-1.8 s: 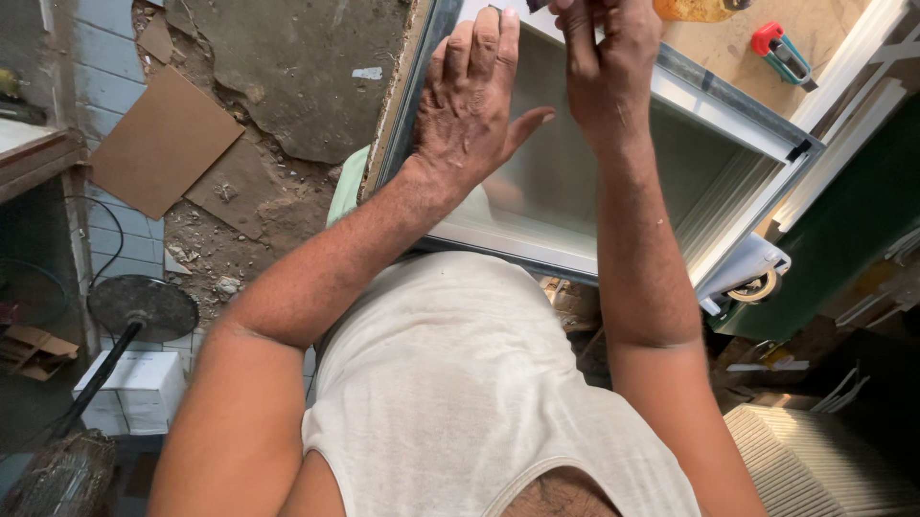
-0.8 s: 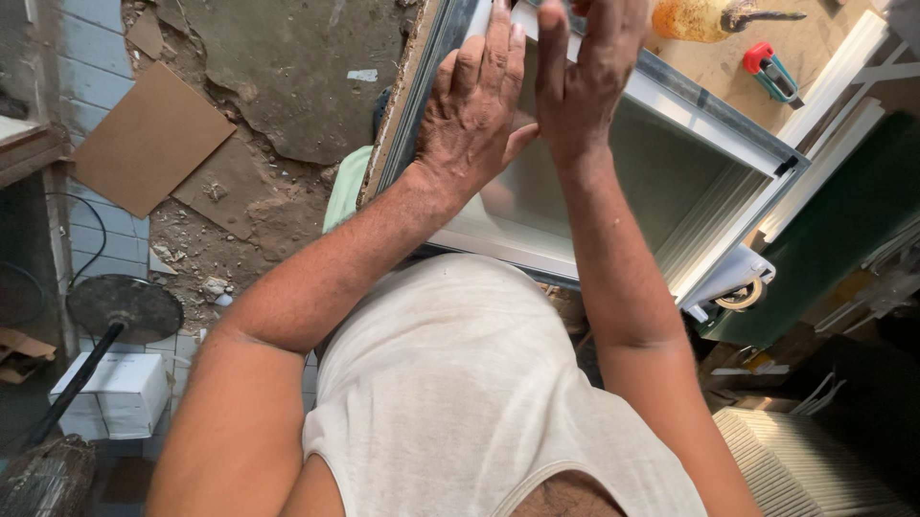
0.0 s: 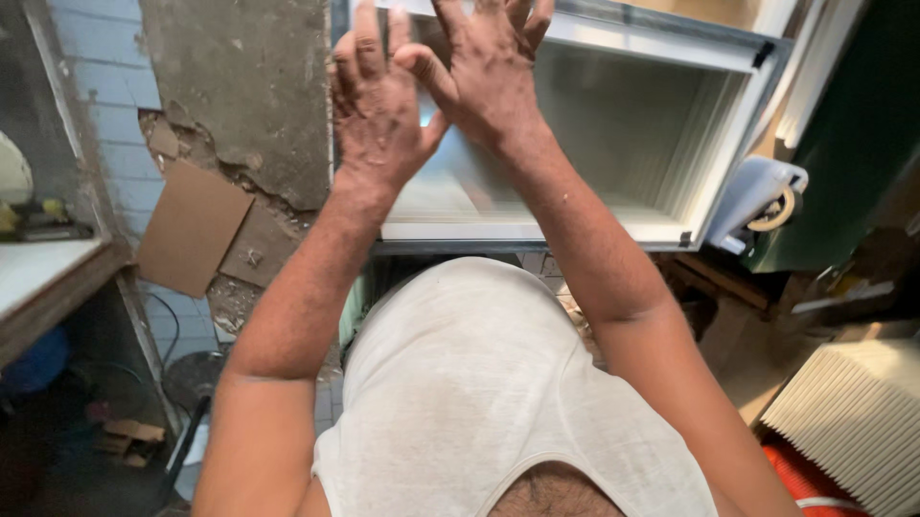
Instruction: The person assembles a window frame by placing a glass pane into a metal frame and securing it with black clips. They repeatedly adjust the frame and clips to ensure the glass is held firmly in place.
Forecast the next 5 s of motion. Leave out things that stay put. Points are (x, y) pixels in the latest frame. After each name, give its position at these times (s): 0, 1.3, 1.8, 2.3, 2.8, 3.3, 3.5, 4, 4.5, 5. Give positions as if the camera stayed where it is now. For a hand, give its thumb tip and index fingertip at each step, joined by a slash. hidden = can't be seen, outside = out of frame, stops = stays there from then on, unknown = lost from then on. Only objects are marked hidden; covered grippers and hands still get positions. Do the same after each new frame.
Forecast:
grey rectangular metal frame: hidden hidden hidden hidden (583, 197) (583, 156) (570, 147) stops
right hand: (403, 61)/outside outside unknown

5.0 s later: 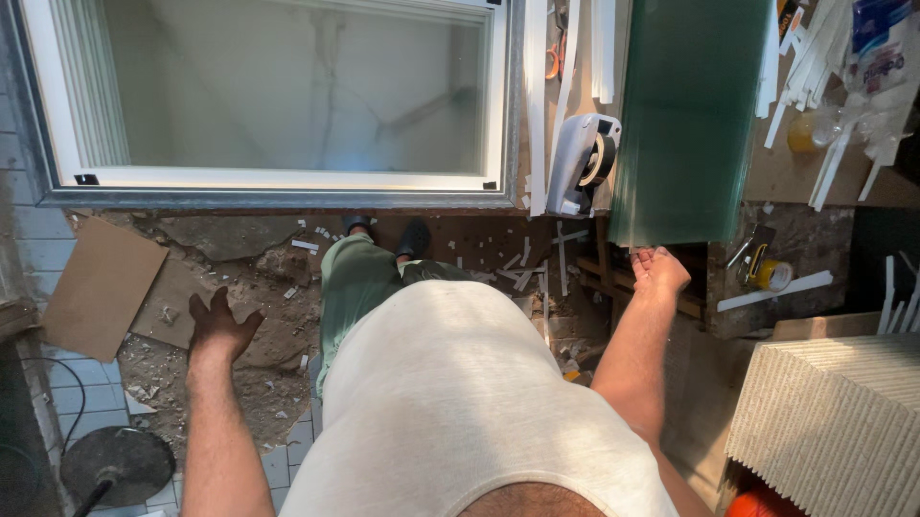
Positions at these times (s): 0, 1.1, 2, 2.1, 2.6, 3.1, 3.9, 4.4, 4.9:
clear glass pane: (686, 108) (464, 225) (277, 70) (274, 70) (270, 65) (270, 61) (248, 56) stops
left hand: (264, 309)/(218, 282) (27, 92)/(65, 59) (45, 108)/(1, 63) (45, 109)/(2, 65) (39, 110)/outside (61, 112)/outside (15, 105)/outside (28, 140)/(9, 106) (32, 143)/(23, 115)
right hand: (662, 238)/(654, 237) (833, 318)/(814, 277) (481, 121)/(494, 91) (481, 121)/(494, 92) (481, 121)/(492, 91) (479, 120)/(491, 90) (488, 134)/(509, 104) (518, 164)/(529, 159) (532, 172)/(536, 171)

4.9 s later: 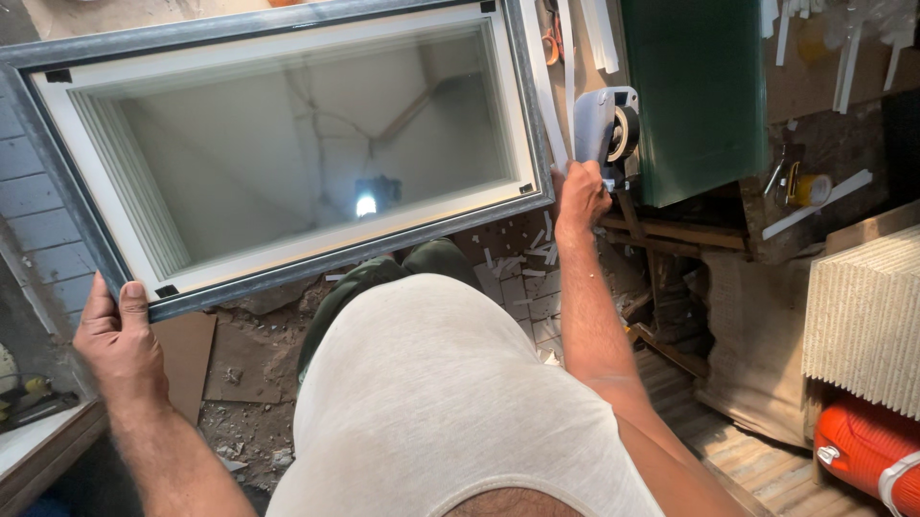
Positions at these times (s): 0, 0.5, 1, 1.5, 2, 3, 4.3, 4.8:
long white strip: (543, 79) (543, 75) (553, 56) (226, 163) (343, 230) (352, 238) stops
long white strip: hidden hidden hidden (497, 74) (497, 74) (544, 72) (349, 92) (277, 27)
left hand: (135, 283)/(118, 260) (133, 286)/(119, 270) (137, 286)/(99, 270) (356, 276)/(343, 239) (198, 301)/(160, 274) (153, 300)/(137, 295) (185, 150)/(165, 114) (50, 61)/outside
right hand: (567, 167)/(571, 164) (558, 179)/(574, 181) (567, 177)/(583, 181) (447, 261)/(434, 240) (507, 175)/(537, 155) (562, 163)/(577, 164) (544, 42)/(558, 19) outside

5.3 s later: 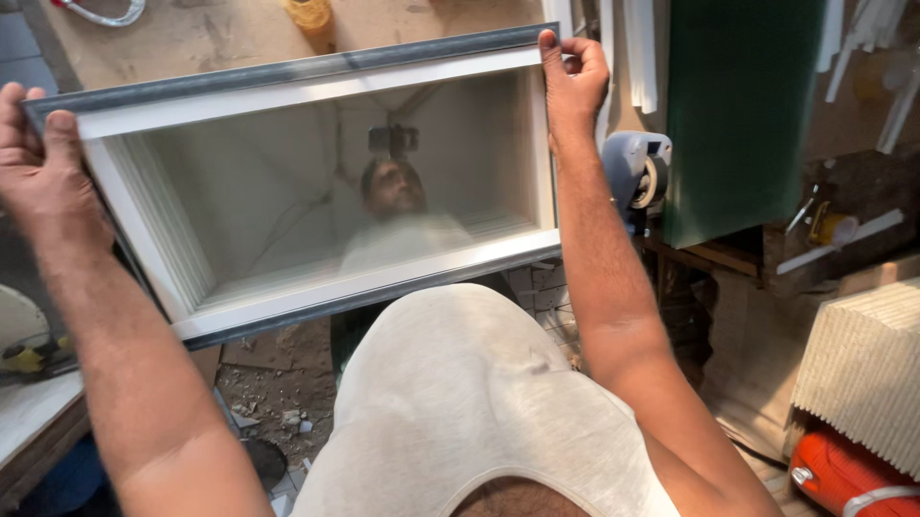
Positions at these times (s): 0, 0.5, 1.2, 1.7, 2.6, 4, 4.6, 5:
short white strip: (641, 43) (654, 48) (669, 79) (563, 159) (562, 161) (555, 162) stops
black tape piece: hidden hidden hidden hidden (659, 224) (616, 235) (588, 217) (588, 216)
left hand: (65, 111)/(30, 88) (123, 271)/(151, 264) (260, 249)/(236, 239) (540, 212)/(544, 181) (554, 224)/(561, 185) (541, 249)/(560, 189) stops
right hand: (541, 24)/(554, 41) (647, 68)/(677, 62) (663, 114)/(677, 91) (571, 213)/(575, 213) (657, 229)/(663, 227) (609, 255)/(614, 245) (572, 248)/(590, 224) (571, 249)/(592, 222)

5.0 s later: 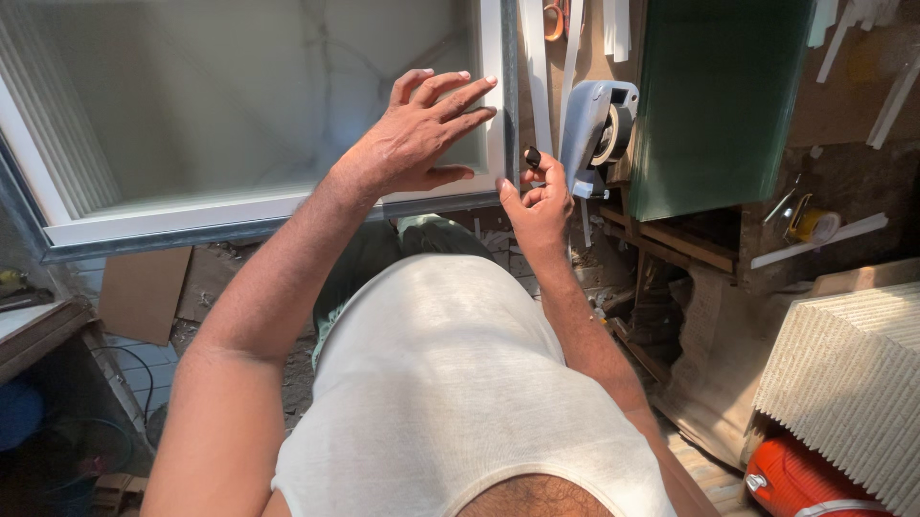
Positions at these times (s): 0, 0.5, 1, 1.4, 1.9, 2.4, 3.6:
black tape piece: (532, 157) (532, 184) (491, 186) (488, 184) (493, 190) (493, 190) hidden
black tape piece: hidden hidden hidden hidden hidden (616, 182) (496, 185)
left hand: (468, 181)/(492, 112) (463, 179)/(486, 118) (459, 180)/(483, 118) (458, 184)/(481, 121) (460, 181)/(484, 119) (470, 183)/(496, 121) (483, 195)/(492, 161)
right hand: (503, 185)/(530, 156) (528, 185)/(527, 183) (494, 183)/(515, 166) (487, 184)/(512, 175) (525, 205)/(560, 198) (605, 178)/(598, 185) (482, 200)/(503, 181)

